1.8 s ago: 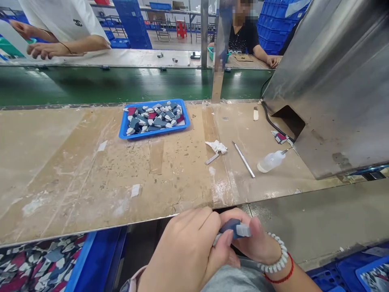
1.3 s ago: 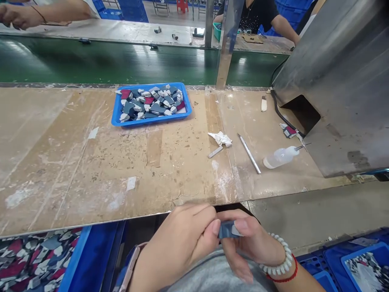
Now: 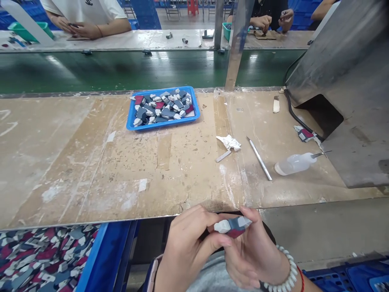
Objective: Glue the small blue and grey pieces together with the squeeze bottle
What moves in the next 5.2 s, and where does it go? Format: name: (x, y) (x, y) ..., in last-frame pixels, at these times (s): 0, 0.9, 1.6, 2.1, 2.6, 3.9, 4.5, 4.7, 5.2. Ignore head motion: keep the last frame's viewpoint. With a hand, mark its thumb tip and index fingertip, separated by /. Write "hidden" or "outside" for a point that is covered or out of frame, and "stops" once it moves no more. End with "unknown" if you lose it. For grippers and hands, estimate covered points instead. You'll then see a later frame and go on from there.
small blue, grey and maroon piece: (233, 226) (227, 231) (212, 210) (209, 200) (209, 206) (210, 208) (209, 206) (199, 201) (203, 204)
translucent squeeze bottle: (295, 164) (295, 164) (295, 164) (295, 164) hidden (255, 210) (275, 207) (277, 200) (266, 195)
left hand: (231, 241)/(226, 230) (216, 219)/(221, 225) (215, 215)/(215, 210) (207, 205)/(209, 202) (204, 214)/(211, 215) (207, 216)/(212, 218) (203, 218)/(210, 219) (197, 222)/(206, 222) (201, 213)/(205, 210)
right hand: (240, 204)/(231, 261) (235, 204)/(225, 255) (252, 210)/(229, 212) (302, 171)/(327, 156) unknown

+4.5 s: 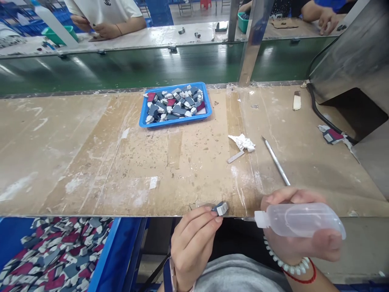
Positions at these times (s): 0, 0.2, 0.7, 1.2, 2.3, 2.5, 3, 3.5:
small blue, grey and maroon piece: (219, 209) (209, 203) (214, 207) (208, 203) (208, 201) (207, 203) (222, 219) (247, 246)
translucent squeeze bottle: (301, 221) (304, 212) (292, 206) (269, 195) (261, 216) (308, 235) (331, 169) (335, 171)
left hand: (212, 220)/(220, 223) (207, 225)/(217, 226) (212, 216)/(216, 214) (202, 210)/(206, 215) (203, 204)/(206, 214) (200, 208)/(206, 214) unknown
right hand: (330, 230)/(297, 205) (328, 214)/(296, 198) (294, 203)/(282, 192) (245, 191)/(257, 184) (230, 219)/(242, 197) (263, 222)/(284, 205) (339, 170)/(342, 162) (331, 220)/(307, 182)

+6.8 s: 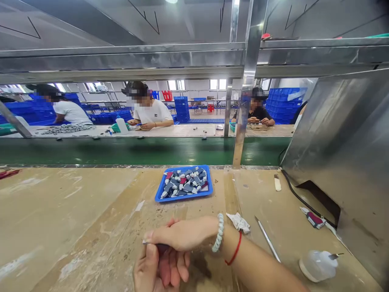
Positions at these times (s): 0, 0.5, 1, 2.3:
small blue, grey and maroon piece: (159, 247) (153, 262) (165, 257) (170, 249)
right hand: (148, 245)/(163, 287) (130, 258)/(168, 282) (139, 263)/(174, 273) (148, 242)/(172, 275)

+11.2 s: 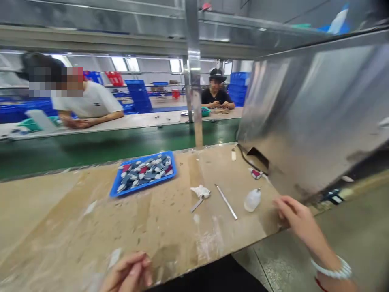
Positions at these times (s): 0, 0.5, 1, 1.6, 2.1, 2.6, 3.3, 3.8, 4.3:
small blue, grey and maroon piece: (256, 174) (260, 179) (263, 251) (228, 263) (221, 263) (216, 259) (213, 248) (196, 243) (196, 247)
right hand: (278, 202)/(274, 206) (259, 181)/(258, 171) (271, 243)/(255, 244) (240, 256)/(226, 259) (232, 261)/(226, 274) (227, 259)/(223, 264) (215, 262)/(208, 260) (261, 212)/(275, 195) unknown

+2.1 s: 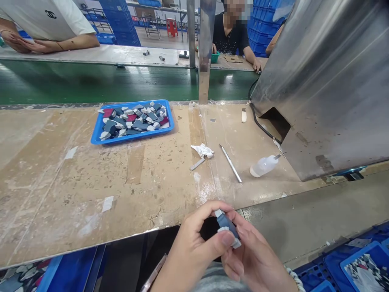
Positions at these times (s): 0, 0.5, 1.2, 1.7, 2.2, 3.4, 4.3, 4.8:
small blue, grey and maroon piece: (227, 226) (221, 221) (218, 211) (195, 200) (195, 204) (197, 200) (198, 202) (194, 203)
translucent squeeze bottle: (264, 166) (264, 166) (264, 166) (264, 166) hidden (221, 190) (239, 193) (232, 183)
left hand: (234, 234)/(233, 214) (224, 218)/(227, 209) (213, 221)/(209, 204) (186, 207)/(187, 205) (183, 214)/(187, 216) (186, 213)/(191, 212) (184, 216)/(176, 222) (187, 222)/(194, 213)
right hand: (236, 223)/(226, 230) (230, 219)/(222, 220) (217, 222)/(207, 216) (267, 177)/(287, 163) unknown

